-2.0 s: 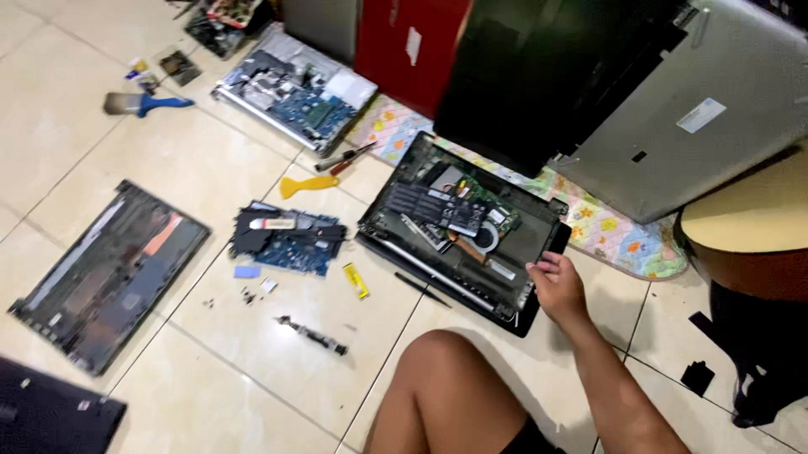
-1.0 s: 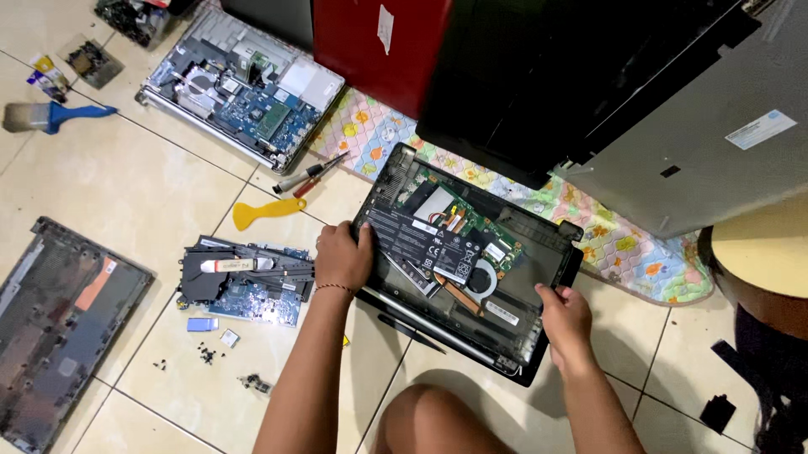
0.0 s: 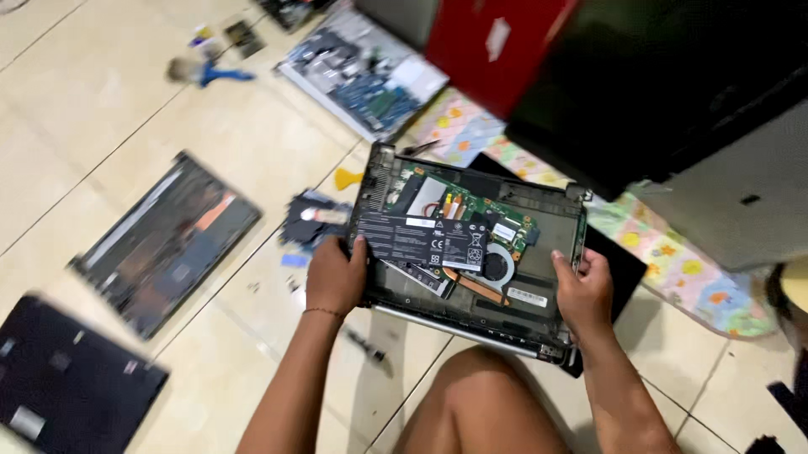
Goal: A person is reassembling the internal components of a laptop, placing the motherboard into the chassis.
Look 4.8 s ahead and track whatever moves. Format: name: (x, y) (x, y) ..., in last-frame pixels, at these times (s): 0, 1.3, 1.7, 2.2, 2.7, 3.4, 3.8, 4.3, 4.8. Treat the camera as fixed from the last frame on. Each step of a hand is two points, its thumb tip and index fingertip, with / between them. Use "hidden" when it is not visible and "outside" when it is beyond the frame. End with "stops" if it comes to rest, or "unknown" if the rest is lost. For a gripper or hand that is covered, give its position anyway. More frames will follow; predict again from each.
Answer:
black laptop bottom case: (473, 252) (262, 394) (254, 407) (238, 422) stops
silver laptop chassis with exposed keyboard underside: (457, 332) (316, 445) outside outside stops
green motherboard with fan and copper heat pipe: (465, 231) (272, 368) (267, 374) (255, 384) (278, 351) (321, 309) (280, 351) outside outside
black laptop battery: (419, 241) (255, 421) (251, 424) (245, 434) (284, 379) (326, 335) (289, 385) outside outside
hard drive in silver caddy: (423, 277) (276, 438) (269, 443) (265, 453) (239, 439) (231, 443) outside outside outside
left hand: (362, 239)/(348, 250) outside outside outside outside/(192, 453) (211, 452)/(206, 441) outside outside outside
right hand: (551, 252)/(575, 253) (324, 319)/(335, 296) (313, 332)/(323, 305) (249, 414)/(299, 354) (289, 373)/(298, 336) (345, 318)/(351, 303) (303, 358)/(310, 335) outside/(202, 442) outside

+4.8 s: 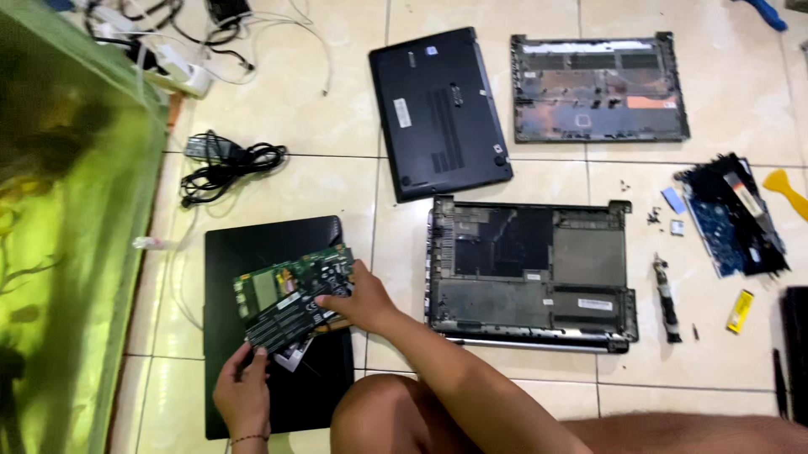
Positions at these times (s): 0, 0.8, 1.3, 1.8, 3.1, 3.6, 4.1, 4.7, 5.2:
black laptop bottom case: (530, 269) (521, 269) (517, 265) (557, 263) (788, 308) outside outside stops
silver laptop chassis with exposed keyboard underside: (530, 343) (530, 343) (530, 343) (530, 343) (527, 280) (522, 285) (514, 288) stops
left hand: (263, 348)/(254, 343) (473, 286)/(437, 259) (434, 282)/(415, 266) (443, 268)/(442, 245) (449, 282)/(417, 254) (488, 245)/(482, 214) (476, 257)/(454, 235) (472, 261)/(450, 235) (479, 242)/(454, 241)
right hand: (318, 298)/(339, 272) (614, 290)/(635, 271) (606, 281)/(611, 280) (666, 283)/(664, 283) outside outside outside outside (568, 318)/(557, 323)

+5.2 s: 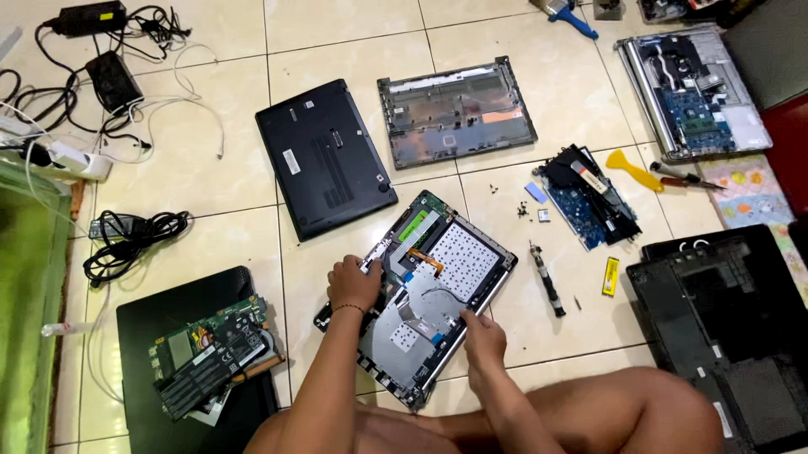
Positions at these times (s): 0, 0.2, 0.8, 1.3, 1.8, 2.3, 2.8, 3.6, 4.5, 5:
silver laptop chassis with exposed keyboard underside: (417, 299) (438, 291) (434, 290) (423, 294) stops
left hand: (380, 260)/(362, 263) (377, 262)/(373, 274) (452, 351)/(452, 352) (449, 351)/(452, 359) (461, 353)/(464, 369) (394, 298)/(386, 292) (389, 302)/(391, 293) (389, 324)/(387, 288) (221, 359)/(196, 335) (237, 392)/(217, 346)
right hand: (465, 311)/(463, 317) (482, 293)/(487, 305) (387, 225)/(402, 222) (378, 242)/(388, 238) (394, 259)/(394, 239) (441, 308)/(450, 259) (441, 306)/(451, 268) (449, 274)/(444, 259) (488, 281)/(487, 259) (487, 279)/(488, 256)

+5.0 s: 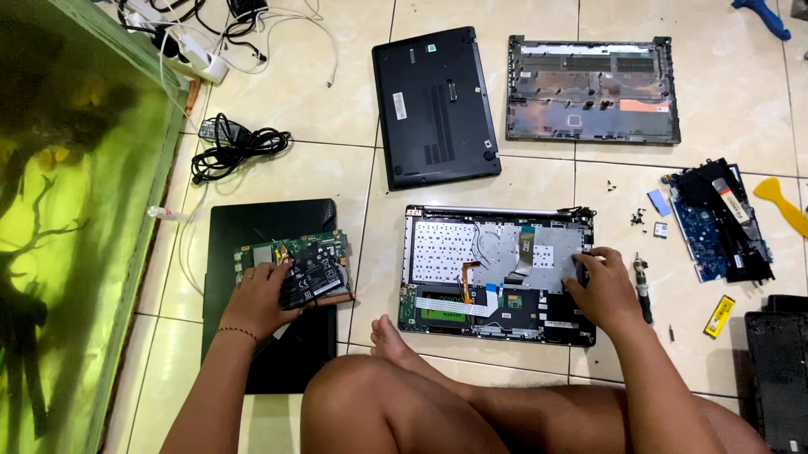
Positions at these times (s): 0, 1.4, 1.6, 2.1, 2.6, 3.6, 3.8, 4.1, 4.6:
green motherboard with fan and copper heat pipe: (293, 265) (290, 258) (329, 224) (518, 183) (553, 197) (556, 202) (558, 200) (561, 200) (570, 199)
black laptop battery: (300, 282) (297, 302) (297, 292) (312, 283) (307, 296) stops
left hand: (298, 313)/(288, 265) (315, 323)/(284, 287) (317, 316)/(282, 286) (393, 246)/(343, 215) (528, 232)/(512, 223) (518, 251)/(489, 216) (515, 252)/(498, 232) (514, 249)/(497, 240) (505, 238)/(507, 238)
right hand: (572, 279)/(579, 256) (352, 225)/(353, 224) (401, 207)/(400, 207) (576, 232)/(580, 229) (571, 262)/(580, 240) (550, 272)/(569, 236) (555, 273)/(578, 240) (556, 264)/(603, 230) (566, 266)/(589, 232)

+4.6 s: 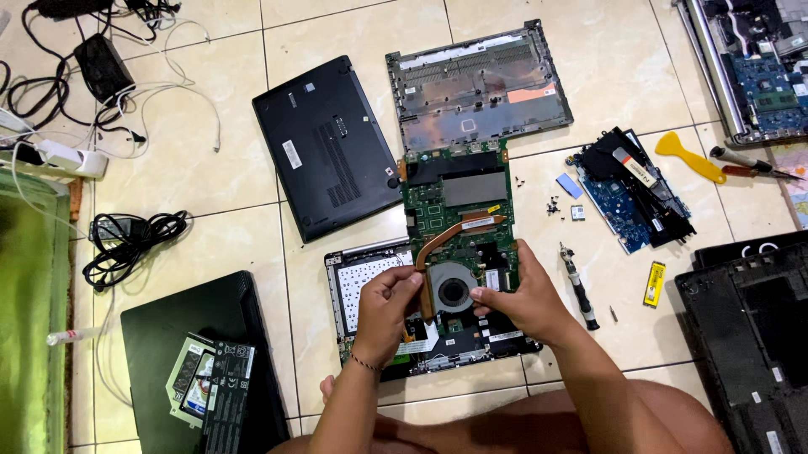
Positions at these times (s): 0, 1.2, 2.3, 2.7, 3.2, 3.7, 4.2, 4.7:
green motherboard with fan and copper heat pipe: (460, 227) (594, 167) (515, 239) (497, 290) (473, 276) (501, 297) (514, 312) (397, 214)
left hand: (416, 276)/(421, 273) (433, 311)/(451, 308) (450, 322)/(444, 279) (432, 318)/(430, 317) (447, 296)/(443, 293) (469, 321)/(460, 307) (479, 332)/(468, 303) (371, 251)/(345, 232)
right hand: (482, 290)/(497, 246) (564, 242)/(599, 215) (478, 281)/(514, 264) (457, 316)/(512, 333) (448, 312)/(484, 315) (560, 324)/(542, 324) (565, 288)/(572, 272) (458, 299)/(465, 257)

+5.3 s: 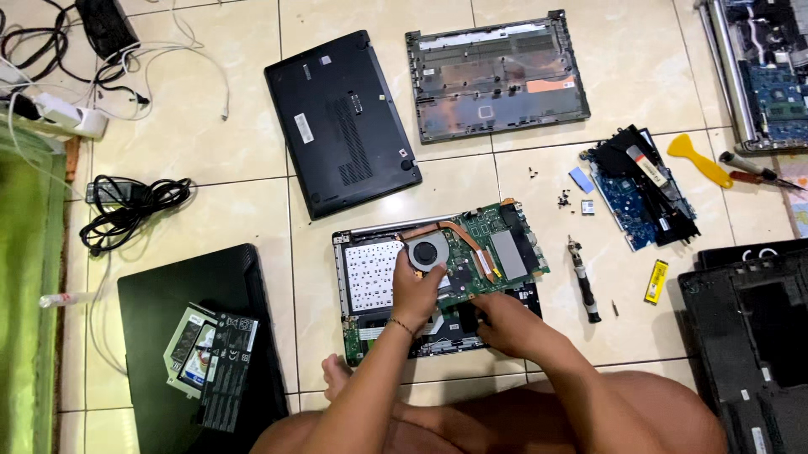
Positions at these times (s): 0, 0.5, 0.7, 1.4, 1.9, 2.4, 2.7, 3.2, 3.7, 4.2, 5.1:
left hand: (443, 265)/(425, 248) (436, 270)/(424, 252) (432, 274)/(420, 256) (429, 270)/(418, 249) (437, 266)/(424, 251) (438, 264)/(428, 249) (433, 260)/(421, 243) (435, 260)/(410, 241) (444, 264)/(415, 249) (437, 260)/(421, 248) (425, 262)/(402, 251)
right hand: (480, 323)/(472, 316) (483, 343)/(458, 308) (482, 348)/(458, 310) (483, 360)/(457, 317) (483, 369)/(451, 319) (481, 368)/(451, 318) (482, 366)/(451, 317) (480, 366)/(449, 317) (478, 361)/(453, 313) (479, 360)/(454, 312) (515, 254)/(528, 234)

